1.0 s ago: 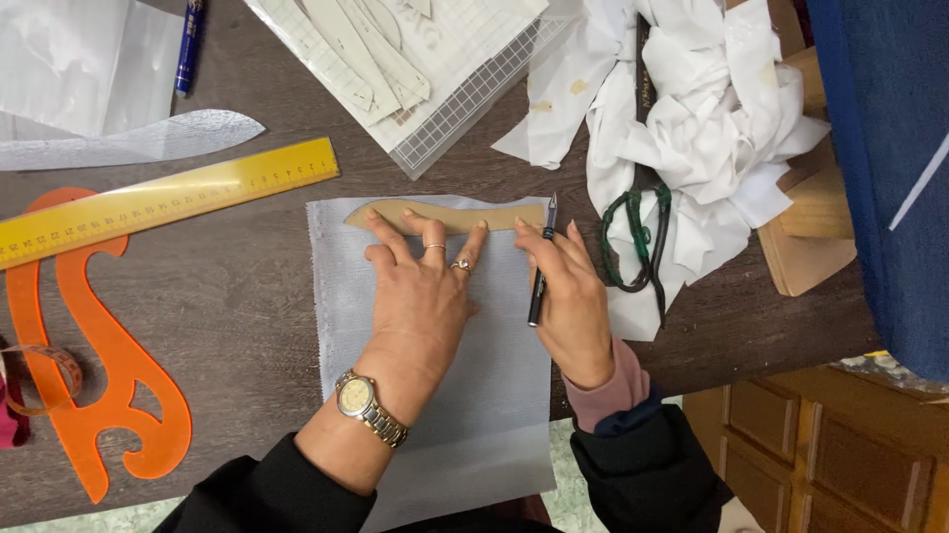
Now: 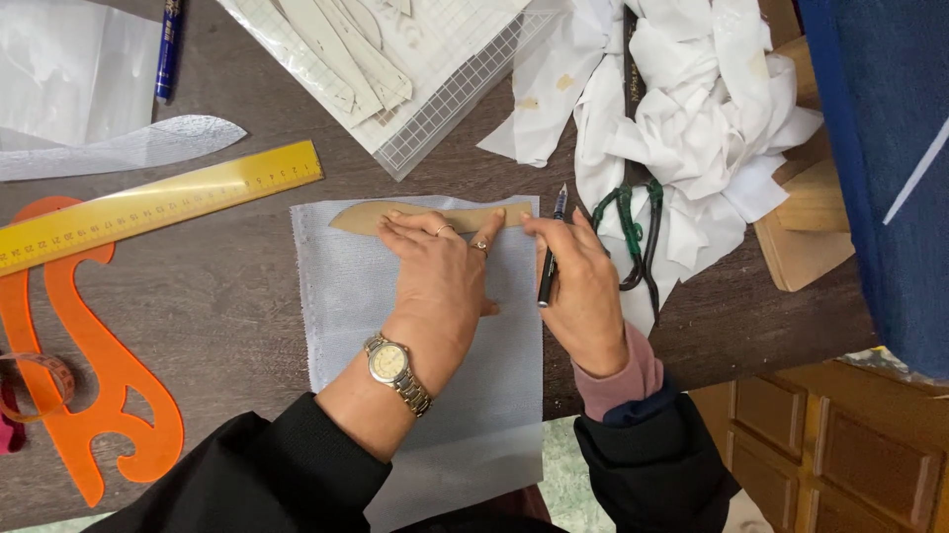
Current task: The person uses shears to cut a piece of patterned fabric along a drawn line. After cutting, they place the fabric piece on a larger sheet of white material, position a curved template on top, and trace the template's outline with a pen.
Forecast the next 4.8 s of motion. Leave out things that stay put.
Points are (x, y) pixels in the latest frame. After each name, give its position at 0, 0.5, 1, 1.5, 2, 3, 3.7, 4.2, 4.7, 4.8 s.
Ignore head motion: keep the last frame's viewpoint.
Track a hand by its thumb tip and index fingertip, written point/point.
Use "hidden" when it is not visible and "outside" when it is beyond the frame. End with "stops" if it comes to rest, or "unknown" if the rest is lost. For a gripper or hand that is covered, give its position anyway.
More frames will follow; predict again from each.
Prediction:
black pen: (553, 247) (571, 201) (529, 189) (588, 178) (595, 179) (602, 228) stops
left hand: (494, 309)/(496, 215) (496, 308)/(506, 218) (497, 314)/(497, 232) (495, 310)/(515, 219) stops
right hand: (536, 239)/(523, 228) (543, 194)/(520, 186) (497, 186)/(488, 188) (554, 173)/(545, 180) (560, 170)/(550, 181) (571, 217)/(562, 206) (572, 217)/(561, 208) (574, 226)/(563, 218) stops

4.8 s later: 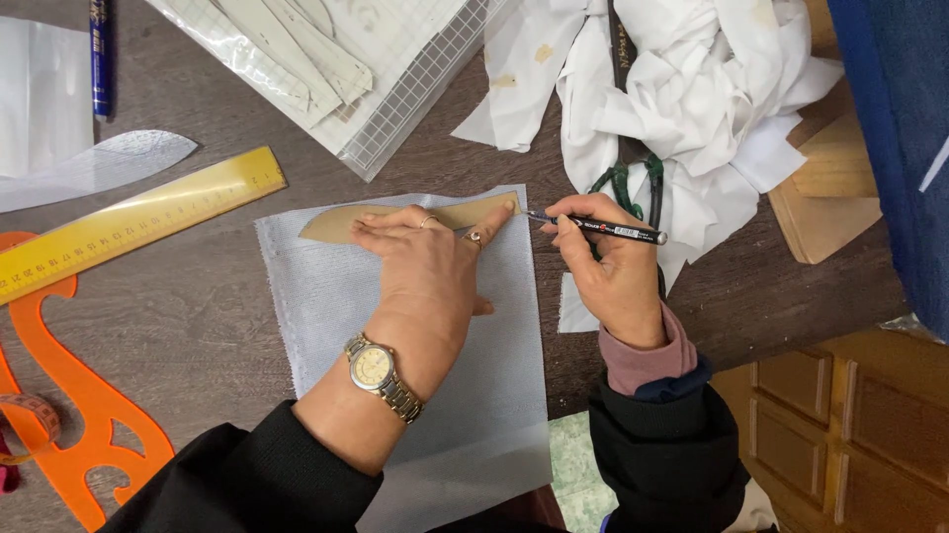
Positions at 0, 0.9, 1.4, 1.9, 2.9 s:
black pen: (595, 224) (597, 225) (587, 218) (595, 223) (539, 234)
left hand: (486, 311)/(504, 208) (485, 313)/(505, 207) (487, 310)/(505, 206) (487, 310)/(506, 205) (438, 266)/(450, 203)
right hand: (564, 217)/(550, 213) (563, 215)/(550, 209) (555, 209)/(543, 199) (562, 215)/(550, 213) (557, 261)/(503, 215)

